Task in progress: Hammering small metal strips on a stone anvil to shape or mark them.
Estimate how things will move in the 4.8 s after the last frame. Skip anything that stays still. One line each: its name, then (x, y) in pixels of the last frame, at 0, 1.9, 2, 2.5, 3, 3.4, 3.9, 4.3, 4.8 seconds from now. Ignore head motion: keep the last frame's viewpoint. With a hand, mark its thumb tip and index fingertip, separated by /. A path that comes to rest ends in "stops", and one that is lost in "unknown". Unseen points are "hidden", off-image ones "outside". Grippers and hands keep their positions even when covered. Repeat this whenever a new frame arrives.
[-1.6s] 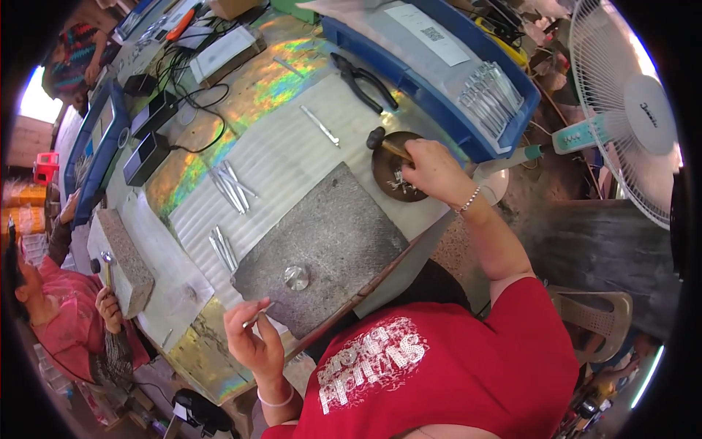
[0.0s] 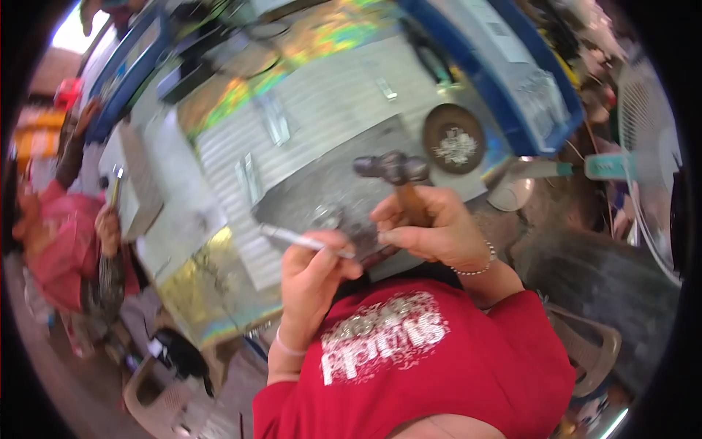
ball-peen hammer with wooden handle: (406, 192) (378, 196) (383, 196) (380, 198) (371, 198) (339, 267) (360, 251) (361, 261) (509, 400)
slim silver metal strip: (306, 241) (273, 241) (273, 235) (291, 232) (324, 252) (333, 244) (345, 234) (340, 235) (347, 232)
left hand: (324, 254)/(333, 244) (297, 244)/(299, 236) (301, 235)/(301, 231) (316, 227)/(318, 225) (325, 238)/(326, 225) (340, 243)/(337, 226) (331, 236)/(332, 227) stops
right hand: (391, 235)/(380, 216) (372, 224)/(366, 213) (377, 226)/(374, 212) (370, 231)/(370, 213) (369, 231)/(368, 209) (340, 270)/(326, 255) (406, 276)/(366, 243) (412, 280)/(370, 244) (457, 346)/(458, 310)

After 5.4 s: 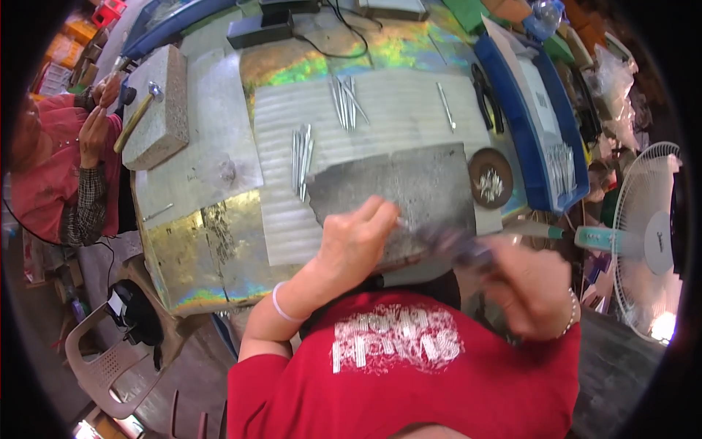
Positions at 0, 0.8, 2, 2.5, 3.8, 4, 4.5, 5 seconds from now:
ball-peen hammer with wooden handle: (466, 250) (443, 188) stops
slim silver metal strip: (401, 223) (347, 193) (401, 242) (430, 244) (431, 247) (430, 245) (417, 266) (465, 247)
slim silver metal strip: (446, 106) (446, 106) (427, 264) (440, 245) (439, 247) (438, 244) (422, 265) (469, 247)
left hand: (388, 223)/(390, 216) (382, 219)/(372, 186) (400, 252)/(405, 232) (420, 262)/(423, 249) (424, 266)/(420, 260) (425, 265)/(418, 262) (427, 258)/(419, 250) (451, 285)/(456, 300)
right hand: (485, 289)/(479, 239) (468, 117)/(473, 113) (441, 254)/(437, 251) (430, 251)/(437, 240) (428, 257)/(435, 246) (431, 252)/(437, 248) (423, 214)/(431, 225) (473, 187)/(473, 206)

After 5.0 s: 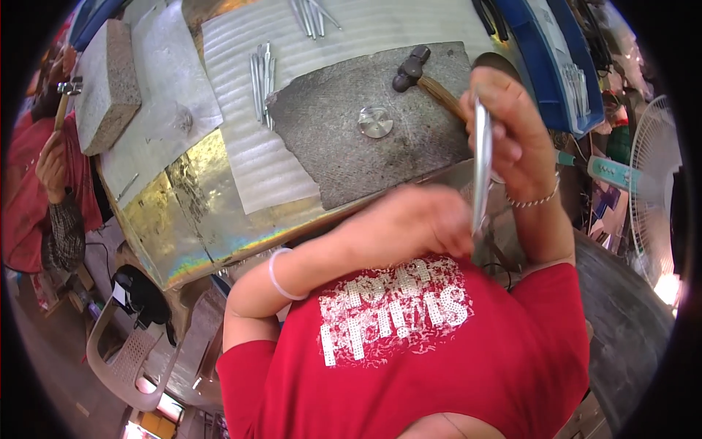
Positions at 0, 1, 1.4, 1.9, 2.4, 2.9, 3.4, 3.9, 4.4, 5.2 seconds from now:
ball-peen hammer with wooden handle: (437, 91) (437, 91) (437, 91) (437, 91) (437, 91) (437, 91) (435, 89) (448, 114) (453, 125) (475, 105)
slim silver metal strip: (480, 165) (458, 140) (406, 169) (397, 173) (390, 152) (306, 150) (319, 118) (322, 117) (343, 131) (400, 153)
slim silver metal strip: (485, 165) (464, 141) (413, 166) (406, 171) (407, 151) (450, 18) (441, 9) stops
left hand: (466, 215)/(472, 234) (373, 199)/(383, 189) (413, 162)/(415, 155) (410, 158)/(407, 154) (399, 157)/(396, 143) (334, 164)/(323, 151) (355, 132)/(353, 120) (353, 126)/(353, 119) (363, 131)/(363, 123) (375, 151)/(385, 135)
right hand: (483, 86)/(486, 111) (457, 84)/(470, 103) (405, 108)/(415, 118) (390, 105)/(405, 119) (404, 84)/(411, 104) outside (460, 127)/(451, 86) (458, 141)/(456, 112) (453, 153)/(453, 118) (475, 175)/(472, 105)

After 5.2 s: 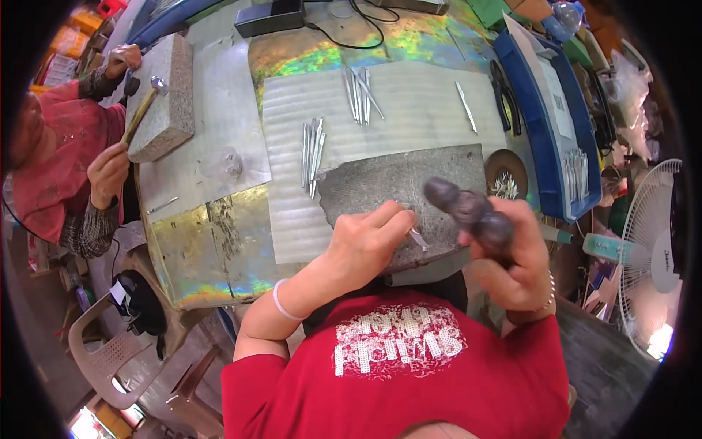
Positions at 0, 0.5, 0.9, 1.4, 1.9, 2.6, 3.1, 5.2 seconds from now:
ball-peen hammer with wooden handle: (477, 219) (486, 265) (556, 326) (476, 213) (457, 194) stops
slim silver metal strip: (417, 237) (415, 234) (417, 236) (337, 192) (354, 181) (369, 220) (419, 249) (440, 281)
slim silver metal strip: (466, 108) (466, 108) (466, 108) (466, 108) (466, 108) (500, 127) (443, 267) (446, 279)
left hand: (397, 232)/(408, 222) (401, 226)/(409, 220) (393, 231)/(407, 222) (375, 213)/(383, 215) (374, 198)/(377, 177) (376, 228)/(384, 207) (414, 264)/(422, 240) (462, 271)/(439, 266)
right hand: (471, 264)/(476, 216) (486, 292)/(488, 251) (512, 329)/(494, 294) (479, 241)/(480, 203) (470, 203)/(470, 172) (496, 114)/(489, 101) (450, 254)/(439, 248) (464, 232)/(467, 241)

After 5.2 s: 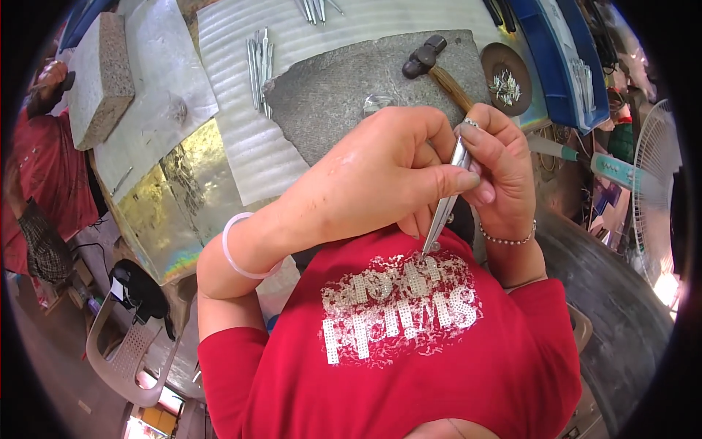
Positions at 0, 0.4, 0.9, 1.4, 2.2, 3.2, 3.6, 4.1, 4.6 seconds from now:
slim silver metal strip: (445, 195) (447, 216) (435, 200) (445, 166) (478, 137) (488, 191) (479, 181) (399, 113) (435, 130)
slim silver metal strip: (452, 193) (454, 213) (441, 197) (451, 166) (480, 141) (485, 193) (479, 183) (482, 16) (468, 1)
left hand: (474, 179)/(441, 175) (474, 211)/(440, 195) (463, 189)/(427, 182) (472, 157)/(439, 151) (495, 134)/(470, 115) (504, 196)/(478, 176) (497, 183)/(473, 166) (401, 106)/(388, 90) (409, 121)/(405, 121)
right hand: (468, 127)/(474, 140) (475, 151)/(479, 164) (458, 141)/(462, 152) (468, 110)/(474, 127) (504, 91)/(506, 96) (505, 147)/(506, 157) (504, 137)/(504, 148) outside (473, 165)/(474, 124)

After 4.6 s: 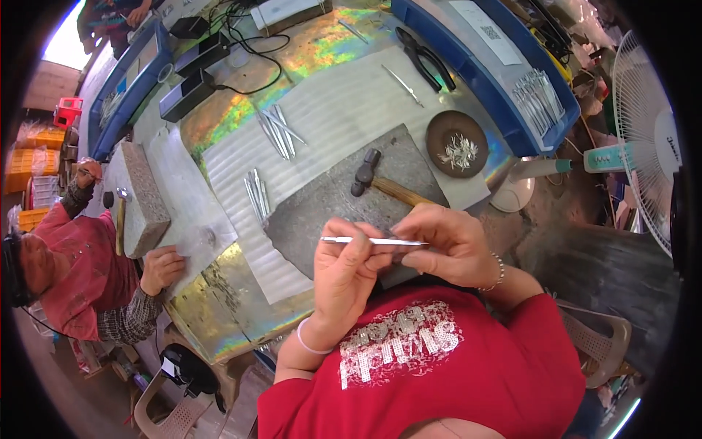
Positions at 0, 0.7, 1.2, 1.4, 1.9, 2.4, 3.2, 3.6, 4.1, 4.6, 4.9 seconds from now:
slim silver metal strip: (373, 240) (396, 282) (397, 285) (395, 287) (390, 287) (388, 287) (386, 273) (311, 225) (274, 130) hidden hidden
left hand: (354, 238)/(354, 237) (399, 298)/(398, 287) (402, 292)/(397, 287) (400, 295)/(403, 282) (397, 294)/(397, 280) (400, 299)/(396, 279) (387, 289)/(385, 276) (273, 217)/(285, 208) (273, 112)/(271, 116) (242, 173)/(234, 166) (253, 195)/(244, 178)
right hand: (406, 257)/(398, 228) (389, 269)/(387, 262) (385, 265)/(385, 262) (383, 267)/(382, 266) (378, 264)/(376, 265) (378, 264)/(372, 266) (381, 253)/(378, 255) (371, 266)/(364, 237) (376, 263)/(374, 251) (378, 259)/(377, 251) (377, 256)/(375, 250)

